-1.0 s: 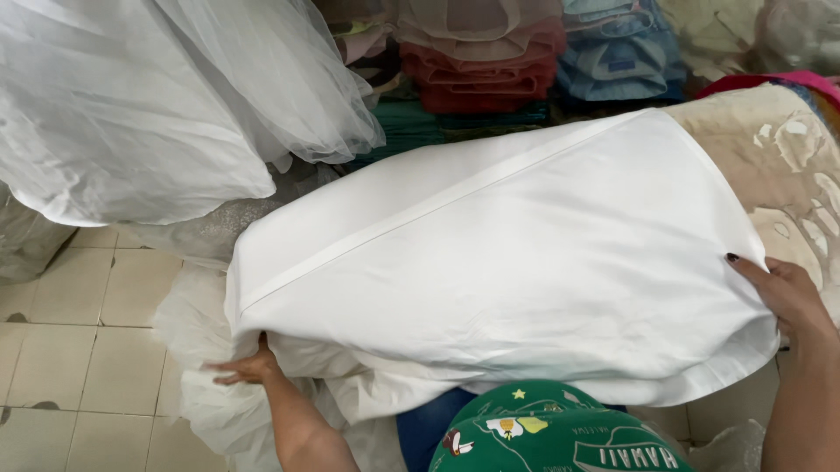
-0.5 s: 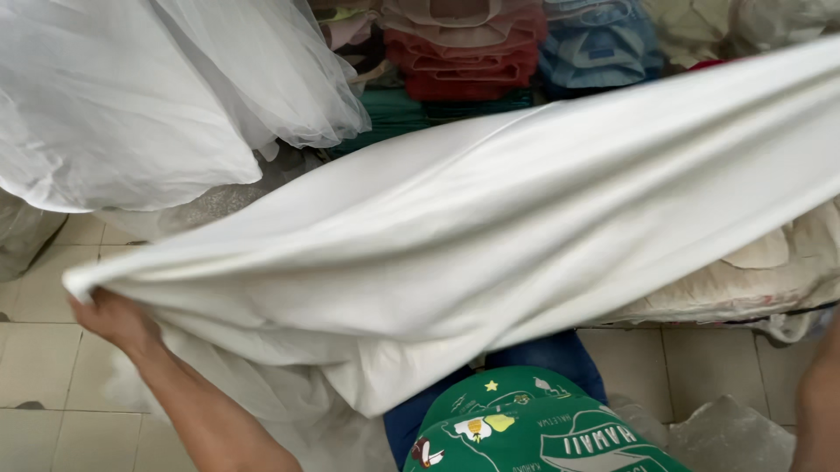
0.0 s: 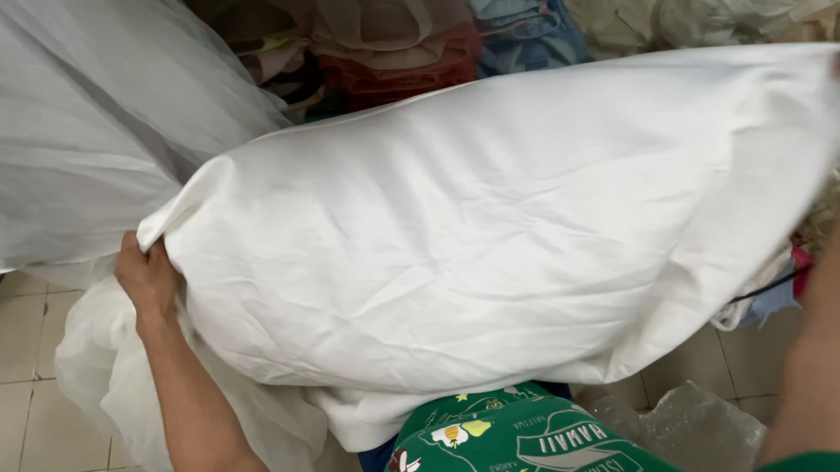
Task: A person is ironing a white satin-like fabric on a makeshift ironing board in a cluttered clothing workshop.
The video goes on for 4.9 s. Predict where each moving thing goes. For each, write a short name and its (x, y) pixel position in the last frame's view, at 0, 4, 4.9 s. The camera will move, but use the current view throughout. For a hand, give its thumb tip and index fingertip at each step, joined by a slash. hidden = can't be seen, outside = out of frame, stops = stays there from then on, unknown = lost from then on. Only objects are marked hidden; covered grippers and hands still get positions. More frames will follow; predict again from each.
white satin and tulle dress: (446, 243) (406, 288) (418, 279)
left hand: (151, 246)/(154, 255) (243, 369)/(236, 372) (225, 323)/(178, 330)

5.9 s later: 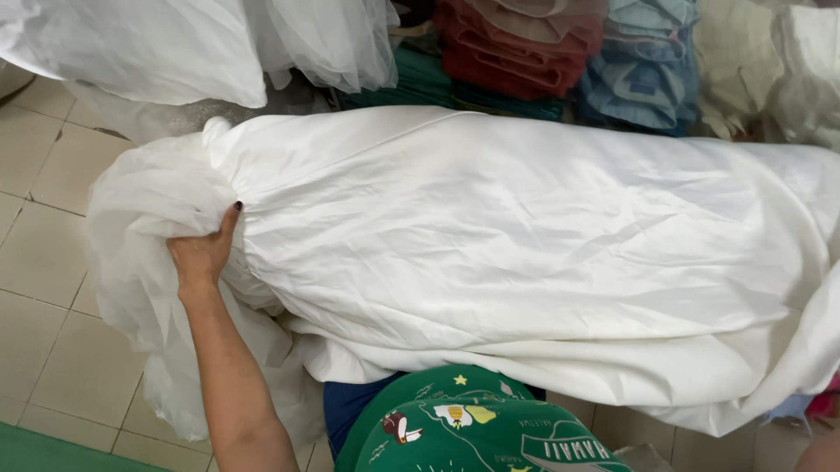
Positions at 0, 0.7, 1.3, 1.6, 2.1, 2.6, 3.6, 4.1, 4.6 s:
white satin and tulle dress: (453, 256) (437, 261) (426, 251) (425, 253) (407, 262) (397, 270) (415, 266) (411, 265) (423, 256)
cream electric iron: hidden (579, 180) (516, 289) (548, 232) (456, 199) (354, 211) (315, 256) (389, 211) (482, 242)
left hand: (238, 214)/(191, 194) (241, 218)/(206, 207) (238, 225)/(201, 214) (238, 225)/(201, 213) (231, 224)/(204, 222) (218, 222)/(207, 220) (198, 219)/(192, 221) (202, 216)/(196, 215) (207, 214)/(200, 215)
right hand: (768, 162)/(790, 157) (575, 171)/(610, 165) (507, 317)/(535, 296) (532, 228)/(567, 223) (437, 199)/(469, 183) (325, 219)/(358, 195) (286, 274)/(313, 248) (367, 215)/(398, 201) (457, 254)/(488, 224)

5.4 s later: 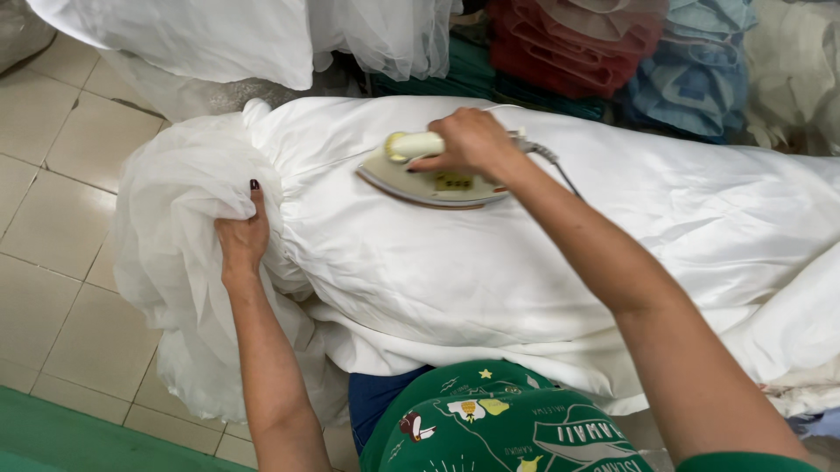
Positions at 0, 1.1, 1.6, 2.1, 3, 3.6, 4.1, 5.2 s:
white satin and tulle dress: (459, 243) (433, 240) (429, 241) (426, 235) (444, 239) (473, 243) (473, 234) (464, 243)
cream electric iron: (437, 172) (342, 152) (324, 141) (323, 134) (358, 155) (632, 184) (610, 241) (499, 164)
left hand: (255, 182)/(248, 185) (246, 200)/(228, 182) (252, 198)/(239, 181) (251, 199)/(240, 182) (249, 193)/(238, 183) (252, 192)/(240, 181) (265, 192)/(233, 185) (250, 191)/(244, 190)
right hand: (411, 181)/(439, 159) (311, 158)/(340, 135) (287, 145)/(327, 124) (285, 135)/(322, 114) (324, 166)/(360, 140) (623, 194)/(651, 167) (596, 252)/(621, 222) (476, 167)/(504, 147)

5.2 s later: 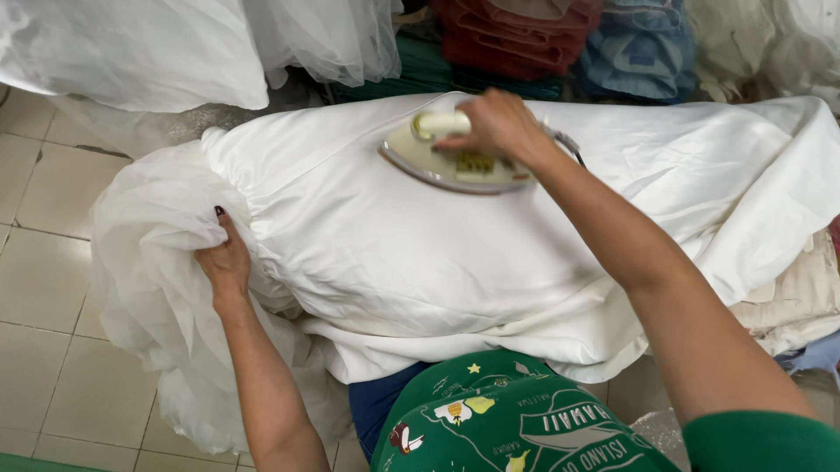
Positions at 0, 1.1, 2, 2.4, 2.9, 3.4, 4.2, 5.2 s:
cream electric iron: (459, 153) (333, 231) (492, 193) (480, 139) (385, 161) (484, 139) (507, 240) (483, 180)
left hand: (218, 215)/(213, 214) (193, 212)/(197, 223) (191, 212)/(190, 218) (189, 221)/(175, 215) (189, 222)/(178, 216) (190, 217)/(172, 215) (204, 220)/(181, 216) (205, 207)/(193, 217)
right hand: (437, 159)/(462, 137) (302, 262)/(321, 227) (473, 202)/(502, 178) (461, 132)/(493, 127) (357, 169)/(385, 151) (458, 132)/(480, 120) (488, 263)/(512, 238) (464, 190)/(486, 166)

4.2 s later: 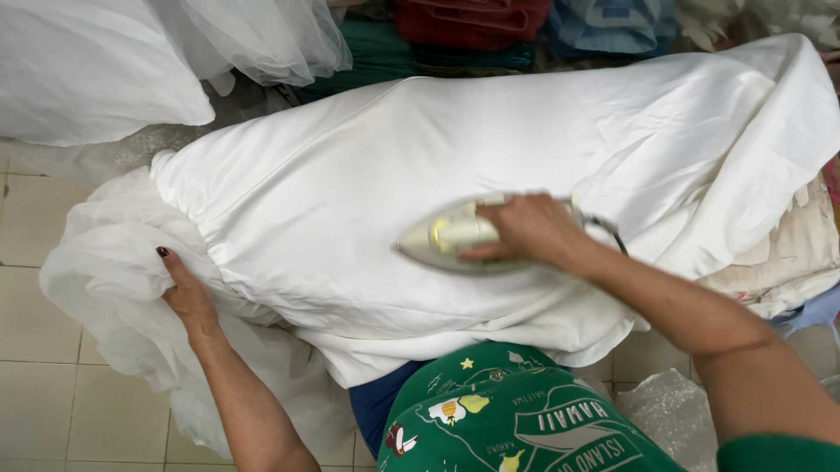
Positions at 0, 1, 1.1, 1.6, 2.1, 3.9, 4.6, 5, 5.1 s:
white satin and tulle dress: (420, 223) (417, 229) (418, 229) (413, 225) (416, 235) (378, 224) (381, 228) stops
cream electric iron: (482, 236) (447, 179) (445, 188) (451, 280) (361, 183) (524, 181) (488, 114) (466, 198) (466, 215)
left hand: (160, 256)/(137, 253) (154, 245)/(150, 253) (153, 244)/(149, 252) (202, 248)/(166, 250) (158, 256)/(149, 257) (77, 319)/(51, 336) (146, 304)/(126, 295) (172, 294)/(153, 290) (182, 296)/(162, 291)
right hand: (464, 264)/(488, 232) (426, 193)/(449, 162) (426, 204)/(447, 172) (438, 329)/(462, 298) (326, 196)/(356, 163) (502, 200)/(520, 170) (460, 109)/(499, 100) (447, 221)/(472, 192) (447, 244)/(474, 213)

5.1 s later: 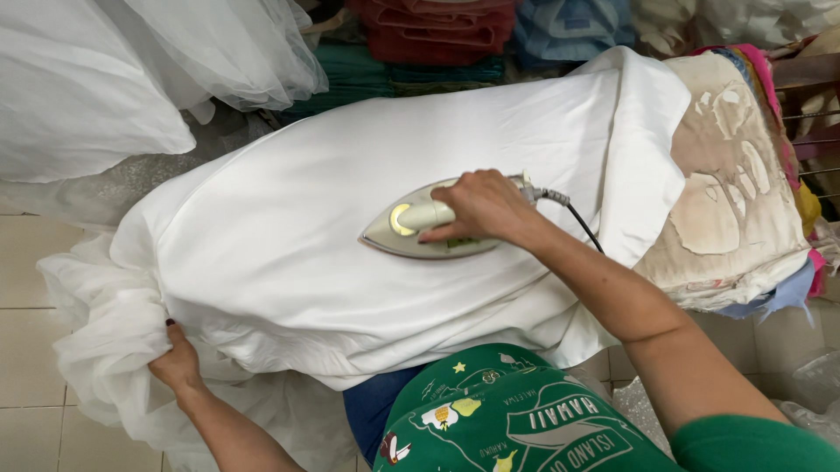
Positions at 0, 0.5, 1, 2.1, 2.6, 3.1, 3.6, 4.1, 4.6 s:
cream electric iron: (442, 220) (505, 245) (579, 115) (548, 159) (492, 102) (440, 142) (477, 208) (410, 139) (439, 262)
left hand: (166, 320)/(145, 317) (305, 308)/(254, 292) (358, 293)/(307, 265) (352, 291)/(303, 262) (354, 292)/(304, 263) (351, 294)/(302, 265) (312, 333)/(274, 325) (303, 341)/(288, 328) (258, 365)/(261, 351)
right hand: (425, 249)/(450, 218) (485, 265)/(515, 243) (564, 95)/(603, 104) (532, 165)/(563, 154) (467, 98)/(502, 87) (417, 148)/(451, 130) (454, 222)/(484, 191) (381, 141)/(415, 126) (433, 297)/(453, 262)

